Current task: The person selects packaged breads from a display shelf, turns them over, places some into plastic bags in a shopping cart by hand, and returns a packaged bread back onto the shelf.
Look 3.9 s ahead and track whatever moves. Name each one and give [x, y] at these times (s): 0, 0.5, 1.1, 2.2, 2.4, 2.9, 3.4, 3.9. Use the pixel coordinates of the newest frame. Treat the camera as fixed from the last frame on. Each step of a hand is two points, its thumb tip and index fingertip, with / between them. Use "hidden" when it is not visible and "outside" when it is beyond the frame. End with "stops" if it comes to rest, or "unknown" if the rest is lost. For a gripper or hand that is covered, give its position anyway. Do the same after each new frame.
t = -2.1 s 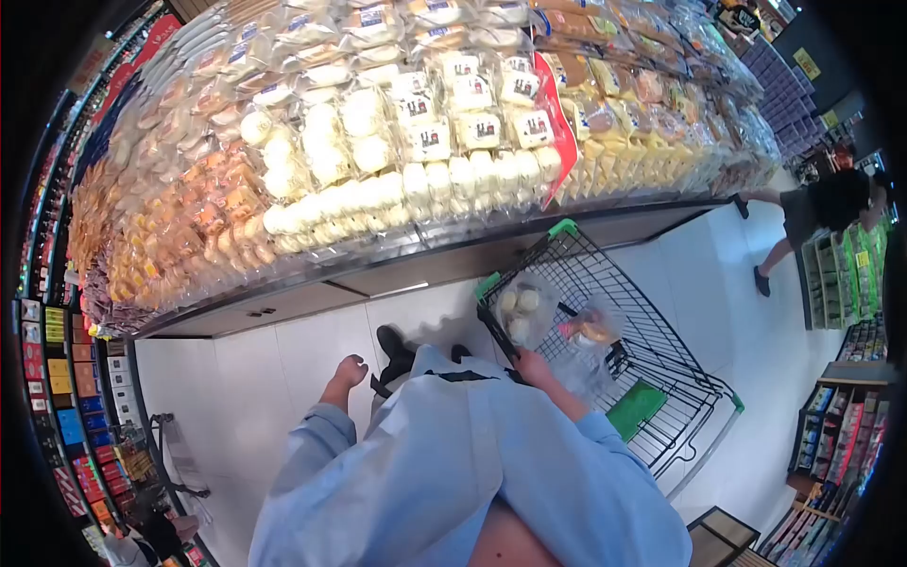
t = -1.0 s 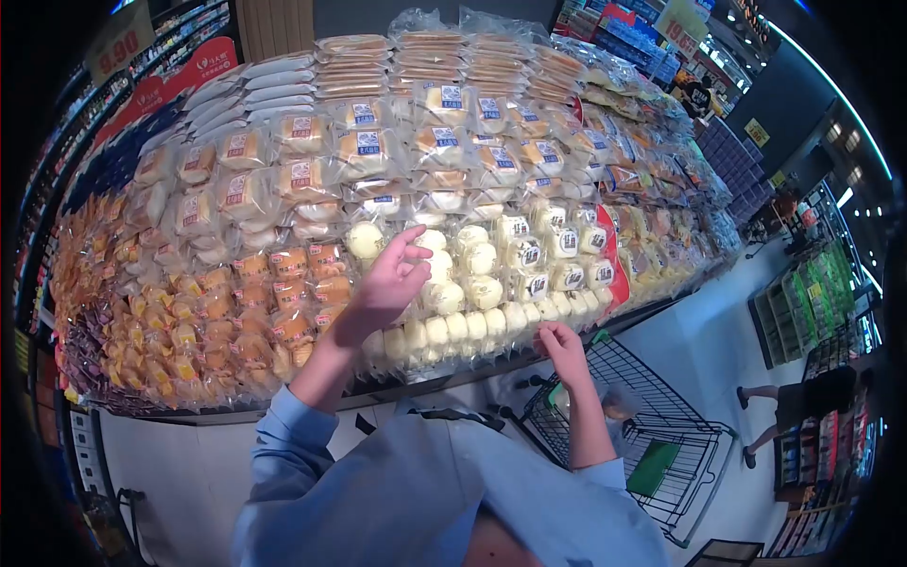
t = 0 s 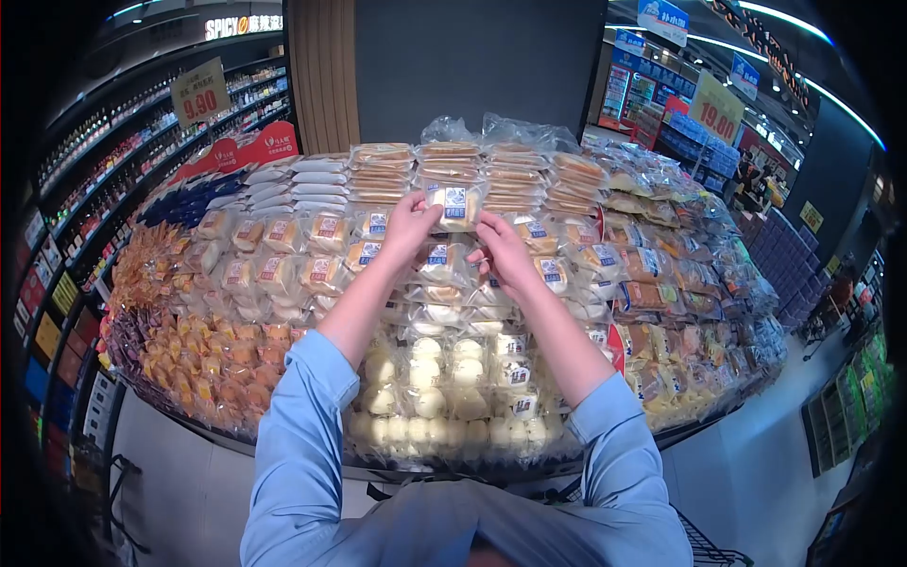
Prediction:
packaged bread with blue label: [452, 206] [430, 340] [423, 383] [481, 429] [488, 421] [481, 424] [465, 417] [450, 441]
left hand: [437, 209]/[430, 201] [400, 343]/[412, 318] [389, 388]/[400, 370] [456, 439]/[457, 410] [460, 435]/[458, 412] [450, 438]/[444, 434] [444, 442]/[451, 422] [422, 456]/[426, 441]
right hand: [480, 227]/[476, 217] [487, 388]/[483, 331] [473, 446]/[476, 394] [502, 412]/[480, 406] [506, 412]/[484, 407] [497, 416]/[479, 414] [485, 416]/[473, 409] [474, 431]/[457, 426]

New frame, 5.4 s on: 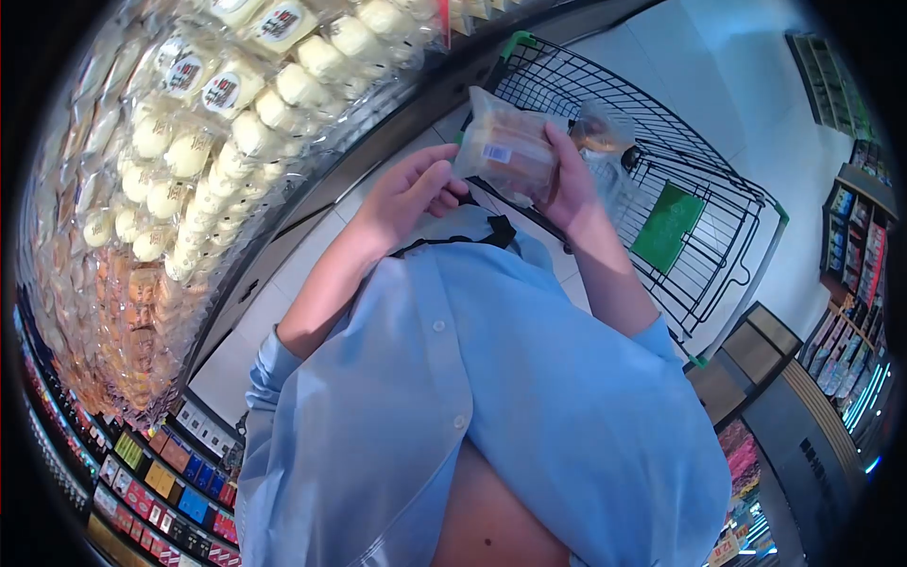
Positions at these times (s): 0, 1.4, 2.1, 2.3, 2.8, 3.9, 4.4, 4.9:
packaged bread with blue label: [119, 53] [119, 53] [119, 53] [119, 53] [119, 53] [124, 32] [201, 133] [277, 142]
clear plastic bag of pale buns: hidden [510, 155] [512, 155] [509, 153] [485, 159] [485, 159] hidden hidden
left hand: [447, 168]/[460, 154] [486, 164]/[474, 160] [483, 169]/[474, 165] [482, 170]/[479, 167] [350, 175]/[348, 144] unknown
right hand: [554, 127]/[520, 127] [521, 147]/[523, 150] [525, 160]/[534, 148] [530, 164]/[534, 161] [470, 113]/[464, 120] unknown

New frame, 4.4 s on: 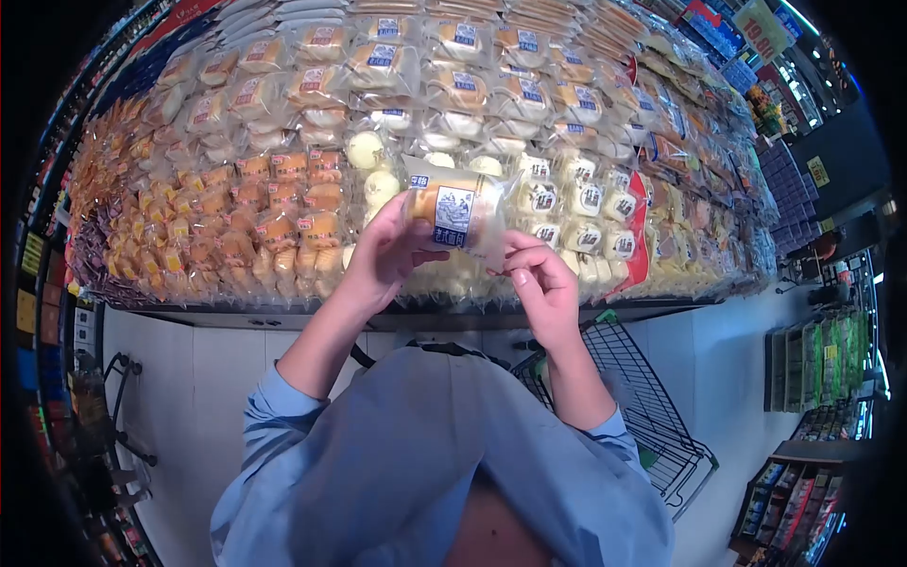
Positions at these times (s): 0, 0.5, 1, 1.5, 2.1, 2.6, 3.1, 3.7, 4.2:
packaged bread with blue label: [453, 211] [519, 283] [564, 316] [582, 335] [564, 342] [491, 330] [472, 366] [472, 378] [536, 376]
left hand: [415, 213]/[437, 191] [505, 293]/[511, 267] [559, 327]/[561, 307] [572, 334]/[576, 327] [548, 338]/[556, 336] [469, 349]/[467, 323] [437, 372]/[440, 337] [440, 391]/[440, 351] [523, 393]/[523, 363]
right hand: [512, 274]/[509, 242] [557, 298]/[545, 265] [611, 333]/[592, 309] [624, 337]/[597, 324] [607, 344]/[583, 343] [519, 376]/[536, 319] [524, 372]/[476, 350] [518, 368]/[487, 354] [578, 366]/[551, 354]

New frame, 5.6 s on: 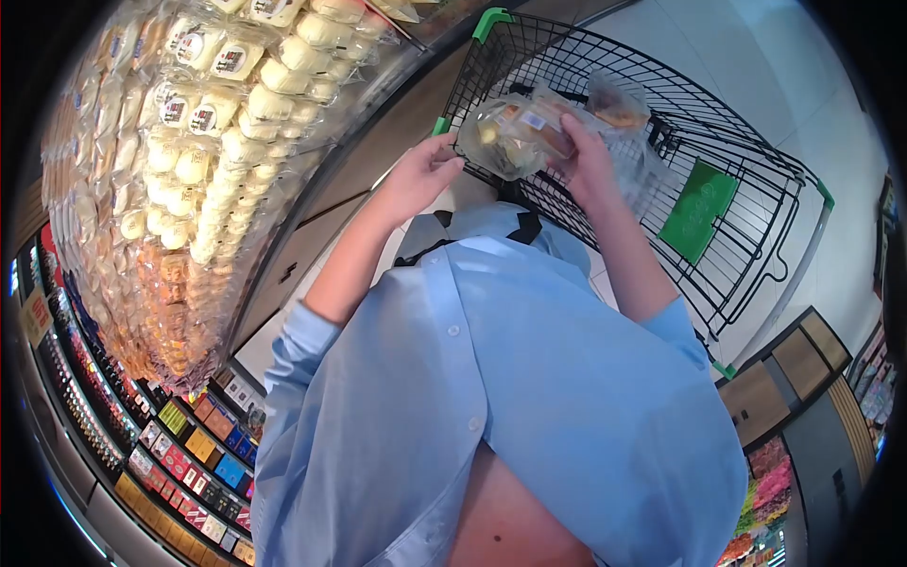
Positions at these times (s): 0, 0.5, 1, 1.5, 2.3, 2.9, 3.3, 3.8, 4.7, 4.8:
packaged bread with blue label: [544, 129] [501, 129] [510, 130] [509, 132] [498, 125] hidden hidden hidden hidden hidden
packaged bread with blue label: hidden hidden hidden hidden hidden [81, 225] [81, 225] [81, 225] [105, 259] [107, 258]
left hand: [460, 161]/[456, 136] [471, 152]/[461, 145] [463, 148]/[455, 138] [470, 152]/[463, 143] [455, 149]/[464, 137] [222, 215]/[222, 189] [103, 278]/[94, 269] [85, 251]/[81, 248] [92, 294]/[95, 265] [90, 299]/[94, 265]
right hand: [569, 117]/[558, 112] [493, 140]/[513, 123] [506, 159]/[534, 138] [541, 158]/[553, 163] [562, 130]/[563, 145] [338, 48]/[376, 77] [108, 225]/[121, 220] [79, 243]/[79, 213] [88, 276]/[82, 258] [88, 272]/[86, 255]

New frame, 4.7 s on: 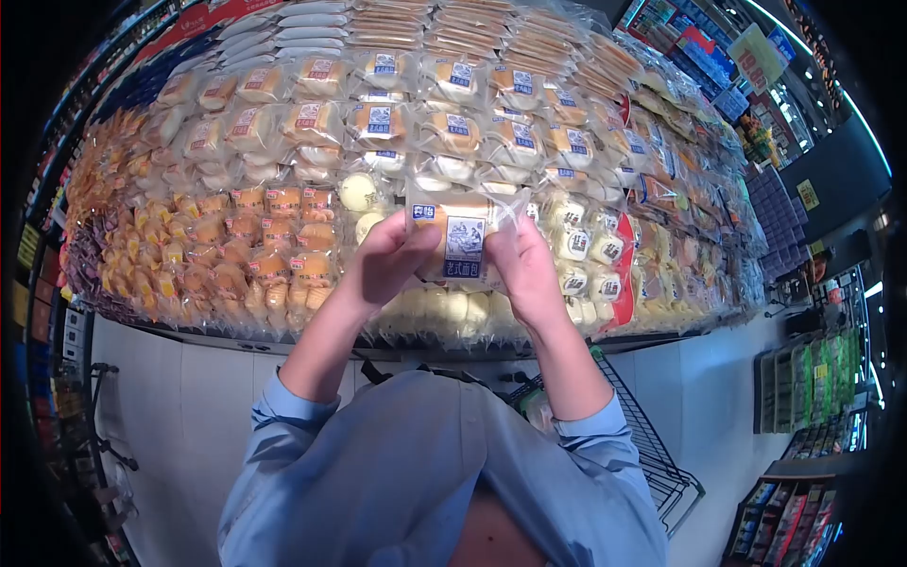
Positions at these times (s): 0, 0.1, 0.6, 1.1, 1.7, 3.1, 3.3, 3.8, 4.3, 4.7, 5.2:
packaged bread with blue label: [461, 238] [479, 252] [561, 336] [598, 384] [611, 406] [508, 457] [510, 460] [537, 450] [589, 431] [576, 438] [576, 428]
left hand: [434, 226]/[452, 219] [451, 236]/[473, 231] [553, 328]/[560, 317] [588, 376]/[594, 365] [620, 414]/[613, 393] [483, 481]/[492, 450] [485, 478]/[494, 449] [510, 469]/[514, 457] [570, 447]/[559, 459] [570, 439]/[556, 453] [558, 418]/[551, 416]
right hand: [484, 234]/[481, 203] [508, 247]/[495, 221] [612, 324]/[584, 321] [651, 393]/[639, 365] [631, 422]/[620, 378] [562, 440]/[518, 424] [567, 442]/[521, 426] [589, 424]/[545, 418] [631, 403]/[596, 405] [597, 421]/[575, 421] [595, 423]/[582, 423]

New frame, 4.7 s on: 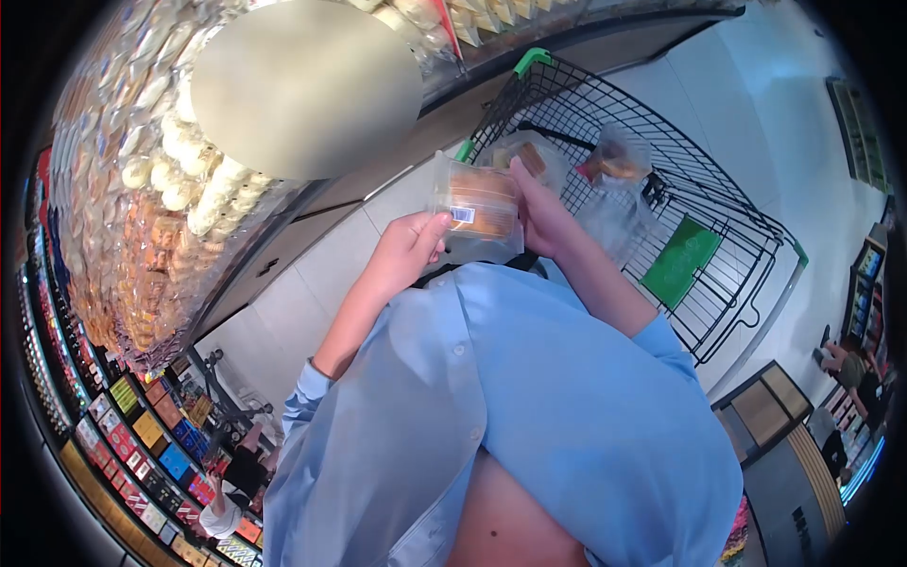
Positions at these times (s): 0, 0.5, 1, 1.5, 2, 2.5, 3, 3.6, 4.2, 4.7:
packaged bread with blue label: [480, 204] [541, 175] [516, 162] [522, 170] [524, 167] [563, 136] [574, 112] [569, 101] hidden hidden
clear plastic bag of pale buns: [526, 159] [526, 159] [528, 164] [522, 168] [522, 174] [550, 150] [549, 121] stops
black wire shopping cart with green trim: [633, 210] [633, 210] [633, 210] [633, 210] [633, 210] [633, 210] [633, 210] [633, 210] [626, 187] [605, 200]
left hand: [446, 216]/[445, 243] [494, 173]/[486, 172] [493, 171]/[480, 171] [491, 174]/[481, 167] [476, 175]/[476, 171] [534, 115]/[530, 114] [557, 84]/[559, 79] [498, 112]/[504, 101] [374, 322]/[373, 318] [353, 329]/[354, 323]
right hand: [512, 162]/[478, 174] [568, 159]/[553, 163] [522, 157]/[532, 163] [544, 178]/[563, 172] [554, 180]/[557, 191] [597, 165]/[583, 167] [570, 138]/[558, 138] [511, 155]/[512, 160] [495, 202]/[492, 190] [501, 227]/[514, 210]

